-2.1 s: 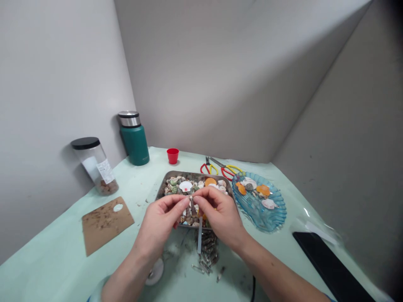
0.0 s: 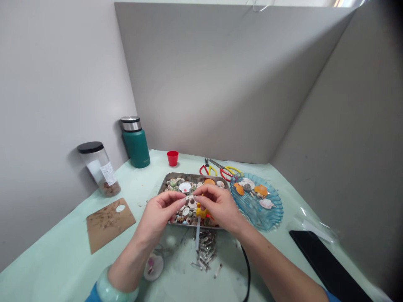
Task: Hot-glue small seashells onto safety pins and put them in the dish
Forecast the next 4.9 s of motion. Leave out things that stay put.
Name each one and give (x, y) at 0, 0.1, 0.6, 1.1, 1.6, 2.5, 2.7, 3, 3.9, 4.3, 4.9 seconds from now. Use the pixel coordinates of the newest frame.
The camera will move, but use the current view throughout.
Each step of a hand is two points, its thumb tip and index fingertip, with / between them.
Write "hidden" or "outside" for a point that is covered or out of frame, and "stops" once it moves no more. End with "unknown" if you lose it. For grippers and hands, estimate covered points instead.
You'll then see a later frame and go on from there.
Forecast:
right hand: (197, 198)/(194, 197) (197, 197)/(194, 197) (196, 196)/(194, 198) (196, 198)/(193, 202) (196, 199)/(194, 202) (194, 201)/(191, 204) (194, 202)/(191, 205) (194, 202)/(190, 205) (195, 198)/(195, 203) (195, 198)/(194, 202) (197, 199)/(194, 200)

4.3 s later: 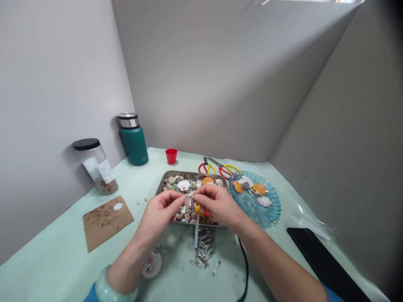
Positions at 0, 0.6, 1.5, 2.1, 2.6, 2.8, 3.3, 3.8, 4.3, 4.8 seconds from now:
safety pin with small dangling shells: (190, 200) (190, 199) (190, 199) (189, 200) (189, 201) (189, 201) (188, 200) (220, 183) (259, 190) (262, 196)
left hand: (186, 197)/(185, 200) (186, 199)/(186, 198) (186, 198)/(186, 198) (185, 196)/(185, 199) (186, 198)/(185, 200) (187, 198)/(186, 200) (186, 197)/(185, 200) (191, 199)/(190, 196) (192, 202)/(189, 199) (192, 204)/(190, 201)
right hand: (194, 196)/(194, 200) (197, 197)/(193, 198) (197, 197)/(193, 200) (197, 196)/(193, 200) (194, 197)/(192, 200) (194, 197)/(193, 201) (196, 197)/(192, 199) (226, 181)/(224, 183) (264, 186)/(264, 188) (265, 193)/(264, 195)

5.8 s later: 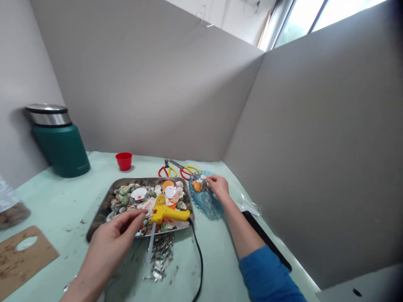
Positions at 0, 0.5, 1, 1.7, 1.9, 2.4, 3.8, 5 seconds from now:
left hand: (145, 216)/(144, 213) (145, 216)/(145, 215) (145, 216)/(144, 216) (146, 216)/(145, 216) (146, 215)/(146, 216) (146, 215)/(145, 215) (126, 205)/(129, 204) (108, 193)/(109, 195)
right hand: (207, 180)/(208, 180) (207, 181)/(209, 181) (208, 181)/(209, 181) (207, 185)/(207, 187) (207, 187)/(207, 189) (205, 185)/(207, 186) (276, 148)/(263, 151) (175, 213)/(176, 210)

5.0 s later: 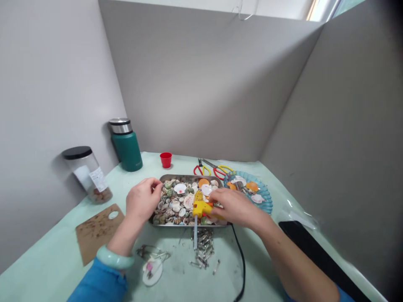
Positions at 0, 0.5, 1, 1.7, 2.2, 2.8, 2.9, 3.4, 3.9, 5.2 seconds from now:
white scallop shell with red spot: (180, 188) (179, 188) (180, 183) (187, 189) (186, 189) (189, 193) (189, 193) (189, 191) (189, 192) (168, 194)
left hand: (160, 185)/(160, 187) (165, 185)/(164, 192) (175, 186)/(175, 174) (190, 197)/(189, 179) (181, 186)/(192, 187) (189, 191)/(195, 185) (189, 191)/(195, 184) (187, 189)/(196, 186) (190, 190)/(194, 184) (164, 198)/(169, 189)
right hand: (214, 210)/(215, 207) (183, 193)/(181, 190) (185, 181)/(186, 187) (192, 187)/(193, 192) (194, 187)/(193, 186) (193, 188)/(192, 188) (192, 189)/(193, 189) (195, 186)/(191, 185) (193, 188)/(192, 188) (212, 212)/(214, 208)

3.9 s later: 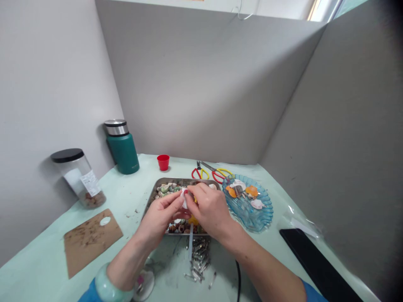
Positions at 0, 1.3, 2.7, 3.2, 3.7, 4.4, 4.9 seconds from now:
white scallop shell with red spot: (184, 198) (163, 199) (162, 198) hidden hidden hidden hidden
yellow hot glue gun: (195, 219) (197, 213) (206, 206) (205, 206) (202, 209) (197, 216) (197, 216)
white shell with pink patch: (144, 284) (144, 284) (144, 284) (144, 284) (144, 284) (149, 242) (171, 193)
left hand: (185, 197)/(191, 189) (159, 204)/(165, 193) (170, 211)/(171, 216) (162, 204)/(173, 202) (169, 211)/(172, 213) (171, 200)/(172, 202) (169, 195)/(170, 196)
right hand: (188, 194)/(187, 194) (209, 219)/(211, 215) (221, 205)/(216, 204) (212, 205)/(211, 204) (180, 223)/(185, 222) (159, 243)/(164, 250) (181, 203)/(187, 206)

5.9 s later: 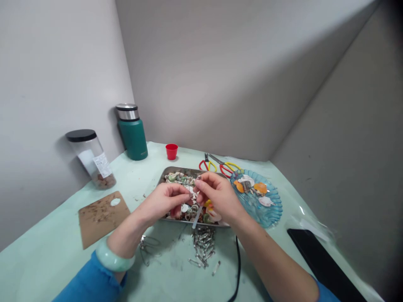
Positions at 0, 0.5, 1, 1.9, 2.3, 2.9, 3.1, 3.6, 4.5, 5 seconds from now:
silver safety pin: (194, 185) (198, 180) (191, 187) (192, 190) (191, 193) (190, 193) (190, 191) (191, 191) (191, 191) (190, 206)
left hand: (194, 197)/(193, 200) (181, 181)/(184, 180) (191, 187)/(189, 193) (193, 196)/(190, 193) (194, 199)/(187, 197) (194, 196)/(187, 198) (194, 193)/(189, 198) (193, 191)/(189, 197) (192, 192)/(192, 201) (194, 191)/(195, 203)
right hand: (196, 181)/(199, 187) (202, 181)/(200, 186) (193, 186)/(190, 187) (194, 187)/(192, 193) (194, 189)/(192, 197) (194, 189)/(192, 197) (195, 188)/(191, 193) (195, 188)/(192, 193) (195, 190)/(192, 194) (196, 191)/(195, 195)

